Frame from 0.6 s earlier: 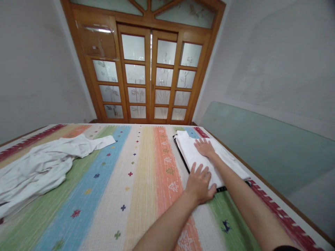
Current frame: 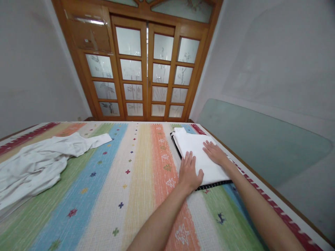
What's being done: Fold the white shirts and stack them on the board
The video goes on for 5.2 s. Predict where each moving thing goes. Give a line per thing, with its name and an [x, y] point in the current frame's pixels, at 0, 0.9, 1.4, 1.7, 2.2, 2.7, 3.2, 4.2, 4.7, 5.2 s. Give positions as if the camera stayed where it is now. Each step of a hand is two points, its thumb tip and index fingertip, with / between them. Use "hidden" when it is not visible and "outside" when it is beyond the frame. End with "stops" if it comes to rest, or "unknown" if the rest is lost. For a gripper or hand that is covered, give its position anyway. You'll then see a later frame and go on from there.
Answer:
white long-sleeved collared shirt: [42, 162] [42, 162] [27, 167] [42, 166] [119, 190] [119, 190] [112, 177] [126, 181] [125, 196] [123, 196]
left hand: [201, 171]/[196, 157] [143, 161]/[140, 151] [41, 159]/[21, 160] [67, 160]/[54, 162] [135, 171]/[115, 188] [127, 156]/[126, 154] [81, 137]/[74, 133] [125, 165]/[121, 149] [145, 212]/[139, 187] [139, 194]/[137, 194]
right hand: [204, 149]/[203, 143] [188, 167]/[188, 154] [137, 185]/[139, 170] [137, 185]/[140, 171] [142, 175]/[142, 165] [144, 184]/[138, 179] [155, 168]/[149, 167] [172, 171]/[166, 165] [161, 160]/[160, 156] [163, 167]/[162, 157]

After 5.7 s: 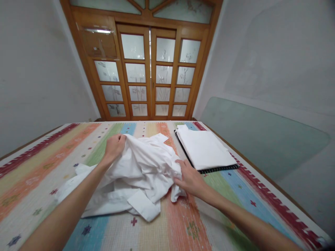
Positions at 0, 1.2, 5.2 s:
white long-sleeved collared shirt: [133, 174] [119, 169] [138, 169]
left hand: [123, 136]/[125, 143] [99, 141]/[97, 138] [99, 170]/[97, 170]
right hand: [175, 179]/[174, 164] [155, 124]/[157, 131] unknown

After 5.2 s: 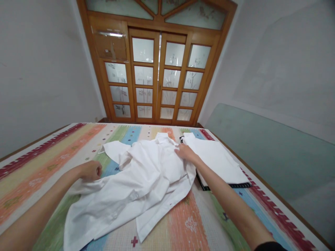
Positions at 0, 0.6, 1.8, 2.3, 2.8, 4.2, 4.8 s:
white long-sleeved collared shirt: [141, 178] [143, 180] [140, 175] [141, 182] [150, 188] [156, 186] [151, 186]
left hand: [102, 176]/[100, 175] [121, 157]/[123, 159] [94, 189]/[98, 178] [112, 197]/[100, 204] unknown

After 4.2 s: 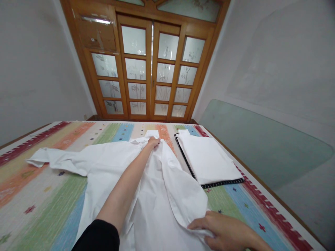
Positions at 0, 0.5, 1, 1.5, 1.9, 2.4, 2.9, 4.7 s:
white long-sleeved collared shirt: [149, 188] [144, 190] [141, 184] [141, 183] [139, 180] [139, 183] [143, 180] [142, 184]
right hand: [212, 245]/[189, 231] outside [152, 237]/[150, 242] [160, 139]/[159, 142] [154, 140]/[154, 141] [184, 115]/[184, 118] [240, 126]/[244, 128] unknown

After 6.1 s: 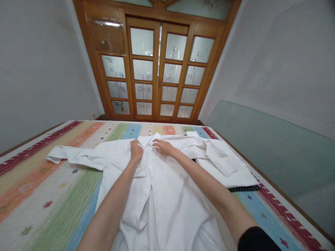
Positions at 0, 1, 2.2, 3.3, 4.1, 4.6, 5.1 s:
left hand: [137, 147]/[139, 142] [105, 148]/[98, 153] [99, 147]/[96, 149] [146, 163]/[146, 156] stops
right hand: [157, 149]/[152, 146] [147, 147]/[149, 144] [142, 141]/[141, 137] [146, 139]/[146, 135] [144, 136]/[143, 131] [162, 140]/[159, 140] [157, 138]/[155, 138]

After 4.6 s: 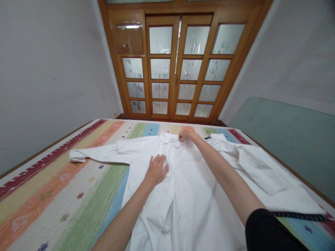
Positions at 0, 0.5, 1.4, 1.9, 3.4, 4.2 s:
white long-sleeved collared shirt: [174, 185] [173, 184] [173, 186] [173, 199] [176, 220] [180, 231]
left hand: [167, 165]/[166, 157] [166, 165]/[165, 158] [165, 165]/[165, 159] [162, 169]/[164, 165] outside outside
right hand: [181, 141]/[178, 141] [176, 138]/[174, 139] [171, 143]/[169, 141] [185, 197]/[181, 176] outside outside

